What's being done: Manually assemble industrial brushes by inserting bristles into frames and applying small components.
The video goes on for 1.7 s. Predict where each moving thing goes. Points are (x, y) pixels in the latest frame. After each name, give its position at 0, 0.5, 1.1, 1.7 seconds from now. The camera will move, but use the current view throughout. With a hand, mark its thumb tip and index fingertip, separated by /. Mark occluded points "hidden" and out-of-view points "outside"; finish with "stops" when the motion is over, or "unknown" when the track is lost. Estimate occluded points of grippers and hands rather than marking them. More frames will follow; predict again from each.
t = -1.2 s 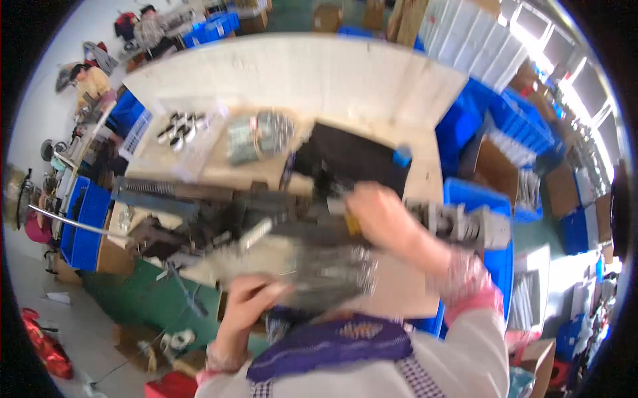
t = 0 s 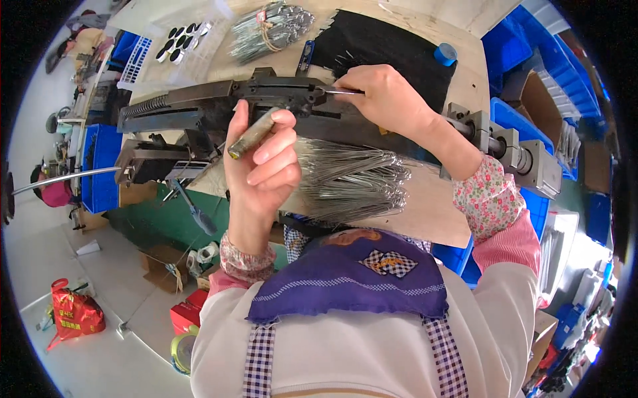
thin metal wire brush frame: (342, 92) (369, 103) stops
small yellow bristle holder: (384, 130) (384, 130) (426, 157) (356, 97)
left hand: (244, 104)/(274, 115) (265, 152)/(276, 163) (328, 140)/(341, 155) (361, 101)/(374, 117)
right hand: (338, 96)/(340, 85) (379, 139)/(375, 124) (428, 147)/(438, 142) (373, 93)/(365, 85)

